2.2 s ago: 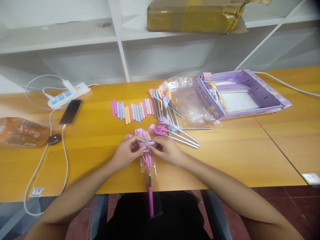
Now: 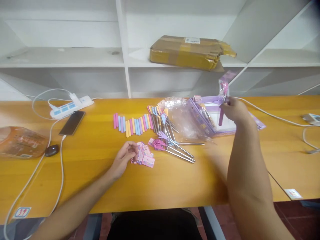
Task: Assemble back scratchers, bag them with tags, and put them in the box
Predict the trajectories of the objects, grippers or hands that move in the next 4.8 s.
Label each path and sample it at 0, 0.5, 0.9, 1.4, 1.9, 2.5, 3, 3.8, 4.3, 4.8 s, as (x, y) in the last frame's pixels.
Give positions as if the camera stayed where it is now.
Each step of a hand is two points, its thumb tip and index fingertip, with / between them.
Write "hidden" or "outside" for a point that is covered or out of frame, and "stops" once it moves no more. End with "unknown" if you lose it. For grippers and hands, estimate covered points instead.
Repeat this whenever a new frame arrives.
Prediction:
bagged pink back scratcher with tag: (223, 101) (208, 115) stops
pink handle grip: (114, 121) (114, 121) (114, 121) (114, 121) (114, 121) (114, 121) (114, 121) (114, 126) (109, 134) hidden
telescopic rod with pink claw: (173, 150) (173, 150) (173, 150) (173, 150) (173, 150) (173, 150) (173, 150) (169, 151) (170, 153) (190, 140)
left hand: (135, 153)/(137, 149) (138, 156)/(139, 151) (140, 157)/(140, 152) (138, 154)/(138, 152) (121, 138)/(123, 134) (120, 131)/(119, 123) (120, 131)/(118, 124) (114, 130)/(113, 130) (112, 135)/(110, 135) unknown
right hand: (224, 105)/(221, 105) (211, 116)/(210, 116) unknown

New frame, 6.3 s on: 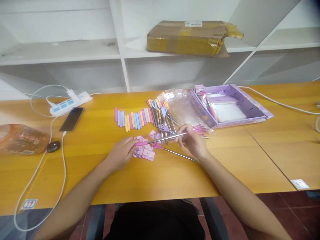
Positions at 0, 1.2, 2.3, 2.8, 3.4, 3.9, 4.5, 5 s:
pink handle grip: (138, 145) (135, 144) (134, 142) (132, 142) (133, 145) (136, 149) stops
telescopic rod with pink claw: (173, 137) (172, 138) (170, 134) (166, 135) (160, 141) (160, 144) (158, 146) (158, 147)
left hand: (137, 146)/(141, 144) (135, 146)/(138, 143) (133, 144)/(136, 141) (131, 143)/(134, 140) (134, 146)/(136, 144) (139, 149)/(138, 149) (139, 151)/(139, 151) (140, 151)/(139, 152)
right hand: (187, 127)/(179, 134) (184, 131)/(172, 137) (188, 125)/(183, 126) (181, 126)/(180, 132) (170, 135)/(171, 140) (169, 139)/(171, 144) (165, 142)/(168, 146) (165, 143)/(167, 147)

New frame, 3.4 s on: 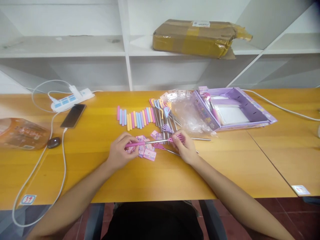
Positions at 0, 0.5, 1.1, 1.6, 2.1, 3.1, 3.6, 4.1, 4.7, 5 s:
pink handle grip: (135, 144) (138, 148) (139, 149) (139, 150) (143, 146) (136, 167) (87, 167) (81, 168) (106, 167) (125, 167)
telescopic rod with pink claw: (163, 141) (163, 145) (160, 147) (160, 147) (162, 142) (170, 167) (185, 167) (182, 171) (167, 166) (153, 168)
left hand: (136, 146)/(138, 143) (141, 149)/(141, 149) (141, 150)/(141, 150) (142, 151)/(141, 152) (141, 149)/(147, 145) (138, 167)/(139, 168) (95, 167)/(92, 162) (62, 158)/(68, 171) (108, 157)/(103, 172) (131, 156)/(126, 170)
right hand: (173, 135)/(174, 140) (173, 140)/(174, 145) (168, 142)/(170, 147) (168, 143)/(169, 148) (170, 142)/(168, 141) (192, 157)/(181, 164) (275, 155)/(277, 167) (259, 160)/(254, 169) (203, 155)/(192, 163) (166, 161)/(152, 167)

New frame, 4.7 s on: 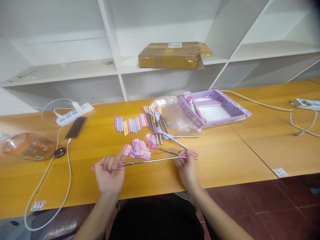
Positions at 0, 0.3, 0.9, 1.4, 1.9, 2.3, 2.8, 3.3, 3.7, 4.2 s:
pink handle grip: (106, 166) (123, 165) (129, 169) (98, 163) (65, 169) (80, 161) (108, 167) (128, 170) (130, 172) (129, 167)
telescopic rod with pink claw: (158, 160) (147, 164) (155, 164) (156, 155) (162, 157) (165, 158) (160, 159) (153, 164) (155, 163) (152, 162)
left hand: (108, 157)/(104, 171) (127, 155)/(124, 169) (138, 159)/(134, 171) (106, 156)/(98, 168) (76, 156)/(70, 171) (83, 153)/(79, 169) (123, 157)/(116, 170) (137, 158)/(134, 174) (139, 163)/(138, 176) (139, 158)/(133, 171)
right hand: (187, 148)/(180, 157) (156, 156)/(147, 164) (160, 154)/(159, 169) (186, 144)/(192, 157) (225, 143)/(234, 153) (224, 149)/(231, 163) (186, 146)/(187, 162) (159, 155)/(158, 171) (160, 154)/(161, 169) (155, 153)/(160, 166)

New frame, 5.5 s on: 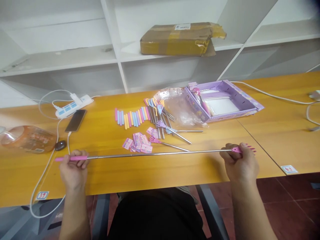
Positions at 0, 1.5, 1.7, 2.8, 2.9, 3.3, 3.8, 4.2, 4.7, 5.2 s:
pink handle grip: (71, 159) (131, 169) (132, 169) (127, 138) (127, 136) (129, 139) (129, 140) (132, 139) (134, 143) (138, 148)
telescopic rod with pink claw: (165, 153) (158, 169) (160, 167) (134, 128) (131, 124) (132, 125) (133, 127) (138, 126) (143, 131) (145, 135)
clear plastic sleeve bag: hidden hidden hidden hidden hidden (187, 114) (185, 112) (168, 112) (137, 140) (140, 140)
left hand: (71, 153)/(77, 160) (139, 163)/(141, 176) (134, 166)/(137, 178) (130, 134)/(135, 136) (129, 132)/(134, 133) (131, 133)/(134, 135) (132, 134)/(135, 135) (137, 139)/(141, 135) (140, 144)/(140, 142) (146, 152)/(145, 151)
right hand: (235, 142)/(243, 152) (170, 161)/(164, 176) (173, 157)/(170, 174) (167, 119)/(168, 122) (175, 113)/(175, 113) (186, 113)/(186, 114) (183, 109)/(186, 112) (163, 121)/(161, 121) (150, 142)/(147, 145) (146, 135)/(151, 137)

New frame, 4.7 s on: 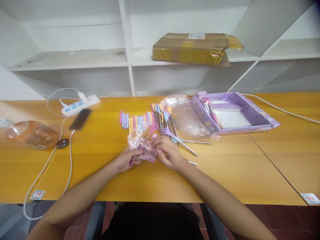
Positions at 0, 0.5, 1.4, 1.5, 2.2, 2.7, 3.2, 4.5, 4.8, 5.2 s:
pink handle grip: (138, 149) (142, 155) (158, 149) (158, 146) (157, 144) (155, 143) (153, 144) (152, 141) (153, 141) (150, 145)
telescopic rod with pink claw: (148, 137) (150, 142) (144, 148) (144, 146) (145, 143) (144, 142) (141, 143) (135, 137) (137, 137) (132, 142)
clear plastic sleeve bag: (142, 147) (144, 147) (134, 132) (132, 131) (131, 138) (131, 136) (133, 137) (125, 133) (124, 130) (116, 142)
left hand: (144, 151)/(144, 148) (150, 160)/(149, 159) (139, 141)/(138, 143) (137, 140)/(136, 140) (139, 140)/(136, 140) (139, 140)/(137, 140) (140, 142)/(138, 140) (131, 134)/(130, 135) (133, 135)/(132, 136) (139, 141)/(139, 142)
right hand: (156, 150)/(153, 153) (152, 142)/(156, 144) (165, 145)/(165, 149) (165, 142)/(167, 149) (164, 140)/(167, 146) (161, 141)/(163, 144) (159, 142)/(161, 145) (157, 144)/(158, 148) (157, 143)/(157, 148) (153, 147)/(155, 152)

